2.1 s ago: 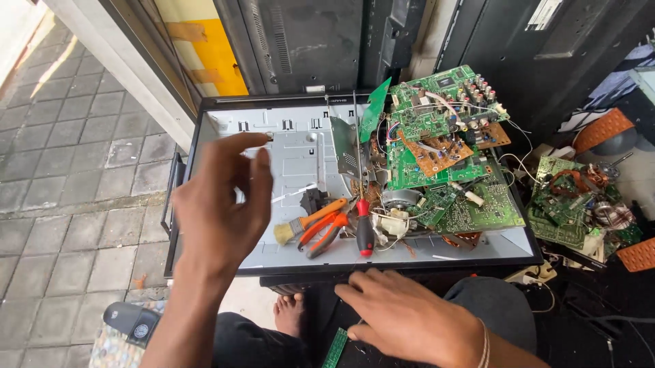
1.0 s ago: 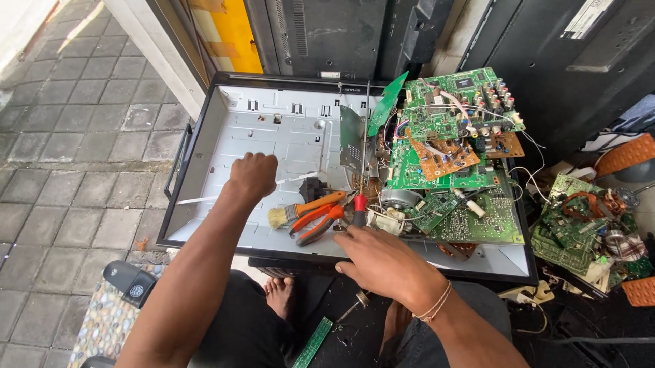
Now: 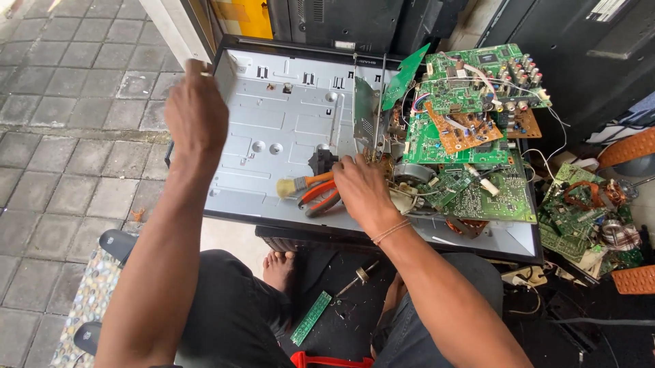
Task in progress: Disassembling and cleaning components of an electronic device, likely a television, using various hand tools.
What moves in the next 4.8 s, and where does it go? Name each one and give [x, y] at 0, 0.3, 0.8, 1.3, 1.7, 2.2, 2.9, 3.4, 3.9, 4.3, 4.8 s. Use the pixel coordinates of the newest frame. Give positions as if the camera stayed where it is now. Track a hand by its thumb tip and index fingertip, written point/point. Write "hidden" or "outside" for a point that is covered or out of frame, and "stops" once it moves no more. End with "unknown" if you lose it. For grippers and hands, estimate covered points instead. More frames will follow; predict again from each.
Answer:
orange-handled paintbrush: [310, 181] [307, 161] [250, 116] [309, 77] [330, 73] [313, 96] [299, 100] [326, 123] [323, 121] [304, 124] [315, 136]
white flat ribbon cable: [208, 72] [211, 88] [215, 113] stops
small black plastic component: [322, 162] [322, 162] [322, 162] [338, 152] stops
left hand: [206, 94]/[203, 72] [250, 141]/[233, 94] [266, 94]/[254, 102] [310, 62]/[303, 71] [332, 66]/[330, 75] [316, 84]/[315, 89] [299, 107]/[297, 107] [322, 121]/[318, 118] [331, 118]/[328, 127] [304, 121]/[302, 126] [312, 124]/[308, 129]
right hand: [354, 183]/[339, 164] [350, 168]/[344, 163] [301, 178]/[301, 147] [347, 162]/[342, 150] [351, 166]/[344, 148] [347, 167]/[342, 154] [351, 168]/[346, 154] [351, 164]/[348, 153] [347, 167]/[347, 155] stops

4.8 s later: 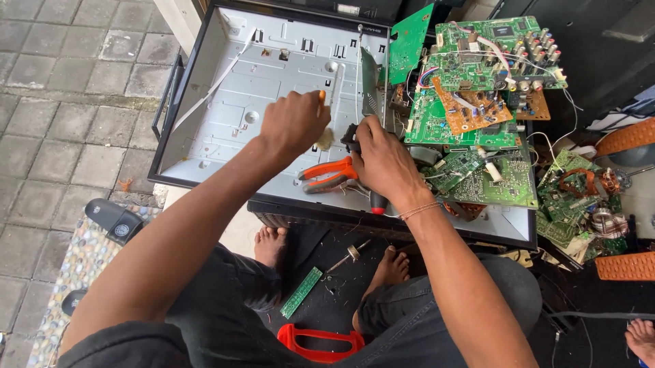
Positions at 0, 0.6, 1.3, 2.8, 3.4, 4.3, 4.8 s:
orange-handled paintbrush: [323, 119] [292, 89] [336, 64] [339, 52] [308, 40] [281, 35] [189, 64]
left hand: [321, 105]/[316, 110] [295, 80]/[288, 91] [342, 59]/[341, 62] [346, 47]/[336, 55] [311, 36]/[306, 42] [275, 22]/[274, 31] [219, 49]/[210, 46]
right hand: [357, 155]/[360, 143] [357, 155]/[361, 142] [354, 155]/[357, 146] [354, 159]/[353, 143] [347, 159]/[346, 140] [347, 158]/[350, 142] [344, 155]/[350, 138]

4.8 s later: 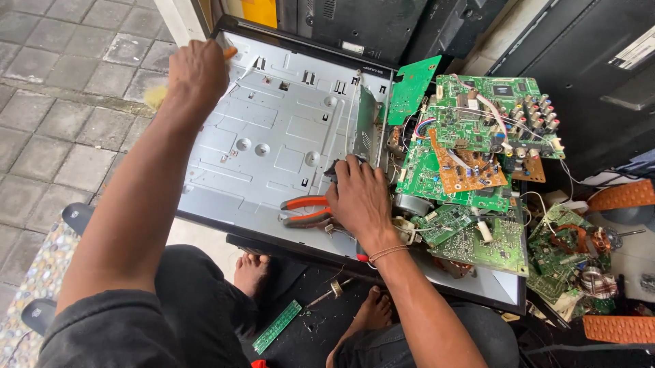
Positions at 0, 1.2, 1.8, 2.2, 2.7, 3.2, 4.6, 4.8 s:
orange-handled paintbrush: [189, 76] [192, 87] [186, 119] [180, 132] [160, 114] [87, 125] [217, 35] [226, 55]
white flat ribbon cable: [239, 78] [239, 78] [239, 78] [239, 78] [214, 105] [139, 154] [214, 114] [214, 114]
left hand: [221, 65]/[213, 60] [207, 98]/[203, 98] [213, 116]/[210, 112] [203, 126]/[199, 120] [205, 100]/[190, 102] [109, 88]/[107, 100] [224, 42]/[219, 39] [225, 62]/[226, 54]

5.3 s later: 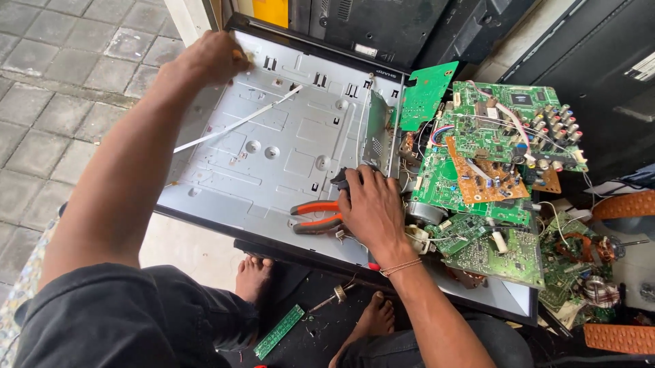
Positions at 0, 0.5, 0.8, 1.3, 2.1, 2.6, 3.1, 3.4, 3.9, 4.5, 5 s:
orange-handled paintbrush: [242, 57] [234, 36] [257, 44] [285, 97] [236, 118] [207, 139] [212, 148] [270, 87] [333, 142] [294, 130] [249, 159]
left hand: [247, 63]/[236, 65] [246, 42]/[242, 44] [265, 57]/[256, 57] [293, 103]/[281, 111] [239, 133]/[235, 130] [230, 129]/[213, 143] [239, 126]/[227, 131] [266, 103]/[258, 103] [324, 153]/[317, 149] [289, 142]/[293, 131] [262, 159]/[259, 157]

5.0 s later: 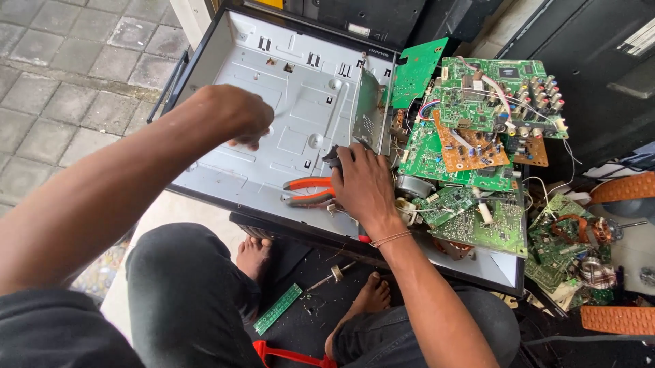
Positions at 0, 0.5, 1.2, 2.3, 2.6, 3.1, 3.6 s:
orange-handled paintbrush: [246, 138] [336, 102] [332, 100] [288, 139] [218, 139] [197, 132] [195, 124]
left hand: [257, 138]/[256, 137] [331, 125]/[327, 121] [316, 121]/[323, 110] [286, 144]/[282, 147] [228, 139]/[227, 144] [196, 145]/[187, 150] [199, 125]/[187, 149]

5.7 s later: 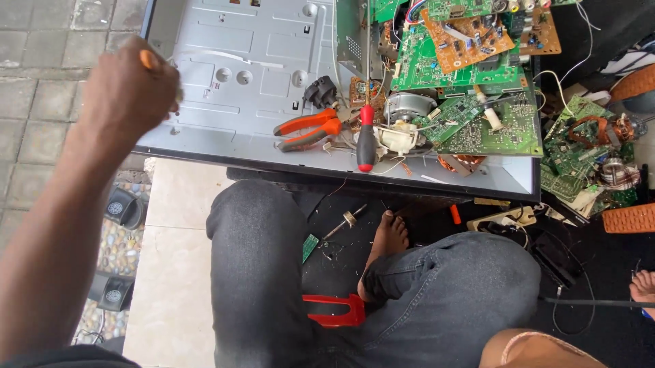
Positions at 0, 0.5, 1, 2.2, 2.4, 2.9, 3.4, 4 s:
orange-handled paintbrush: [160, 74] [83, 85] [157, 83] [233, 99] [250, 104] [270, 116] [270, 106] [330, 106]
thin flat metal file: hidden hidden hidden hidden hidden hidden [350, 111] [378, 86]
left hand: [149, 63]/[147, 76] [91, 92]/[90, 109] [144, 81]/[133, 93] [263, 91]/[242, 90] [272, 86]/[252, 90] [274, 113]/[269, 114] [270, 107]/[271, 106] [359, 118]/[340, 124]

